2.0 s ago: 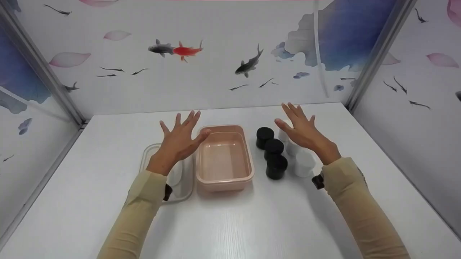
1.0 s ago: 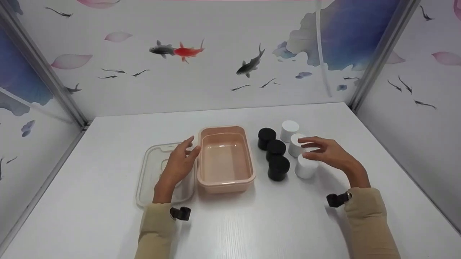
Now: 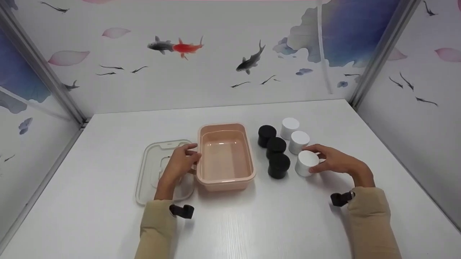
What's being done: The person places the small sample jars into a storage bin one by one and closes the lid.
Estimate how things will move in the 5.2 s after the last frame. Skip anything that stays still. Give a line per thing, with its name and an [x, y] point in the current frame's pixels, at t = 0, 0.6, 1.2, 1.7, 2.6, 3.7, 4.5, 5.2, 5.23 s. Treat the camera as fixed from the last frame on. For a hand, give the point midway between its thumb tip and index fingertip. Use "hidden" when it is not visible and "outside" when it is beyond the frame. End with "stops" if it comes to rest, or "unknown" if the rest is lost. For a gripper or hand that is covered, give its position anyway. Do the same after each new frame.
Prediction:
small white jar: [307, 163] [307, 148] [299, 135] [273, 135] [232, 123] [213, 133] [210, 142] stops
right hand: [308, 161] [308, 147] [300, 131] [276, 131] [235, 122] [217, 132] [216, 140] [217, 137] [217, 136]

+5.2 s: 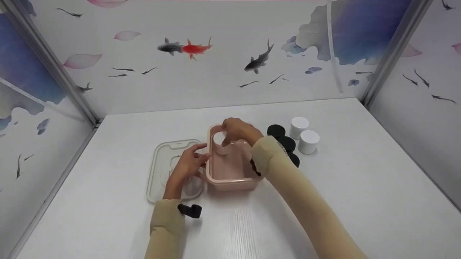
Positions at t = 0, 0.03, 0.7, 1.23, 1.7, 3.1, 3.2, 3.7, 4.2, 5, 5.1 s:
small white jar: [308, 142] [308, 142] [308, 142] [308, 142] [308, 142] [309, 142] [309, 142] [308, 138] [305, 132] [279, 131] [275, 132]
right hand: [226, 137] [226, 136] [240, 122] [275, 125] [294, 124] [310, 137] [310, 137] [310, 135] [307, 128] [279, 127] [276, 129]

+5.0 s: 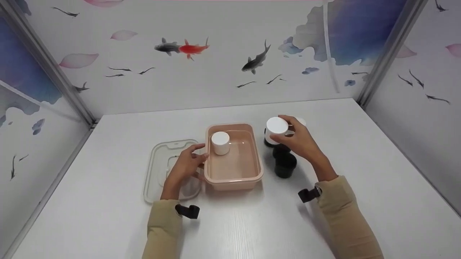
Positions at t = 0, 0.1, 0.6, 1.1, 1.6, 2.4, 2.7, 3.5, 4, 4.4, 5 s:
small white jar: [276, 130] [272, 132] [250, 137] [230, 141] [222, 148] [220, 157] stops
right hand: [277, 127] [273, 129] [252, 136] [231, 141] [224, 150] [225, 159] [224, 158] [235, 138] [252, 123] [275, 118] [294, 115]

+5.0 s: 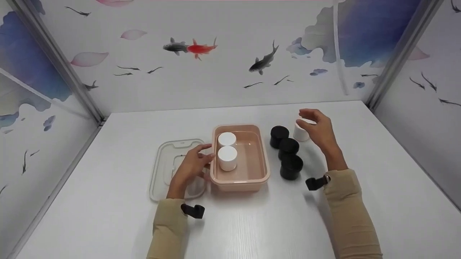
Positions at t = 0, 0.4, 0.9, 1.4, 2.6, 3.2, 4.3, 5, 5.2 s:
small white jar: [301, 131] [301, 131] [302, 130] [302, 130] [303, 116] [287, 118] [255, 145] [241, 165] [236, 167]
right hand: [301, 116] [310, 120] [310, 127] [309, 126] [309, 111] [290, 113] [256, 142] [242, 163] [239, 167]

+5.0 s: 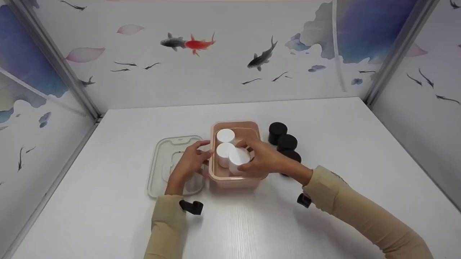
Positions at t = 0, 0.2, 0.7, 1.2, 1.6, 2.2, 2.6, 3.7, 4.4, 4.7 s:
small white jar: [239, 161] [235, 164] [228, 166] stops
right hand: [241, 159] [238, 163] [230, 167] [228, 169] [230, 168] [242, 151] [264, 145] [292, 152] [293, 160] [293, 161]

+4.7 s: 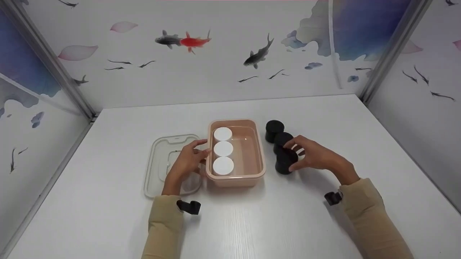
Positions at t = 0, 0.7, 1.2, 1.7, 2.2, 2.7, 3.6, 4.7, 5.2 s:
small black jar: [287, 161] [283, 159] [280, 150] [269, 146] [255, 137] [247, 135] [242, 135] [243, 138] [244, 137]
right hand: [290, 159] [286, 156] [282, 145] [271, 141] [256, 133] [248, 131] [244, 131] [242, 133] [246, 130]

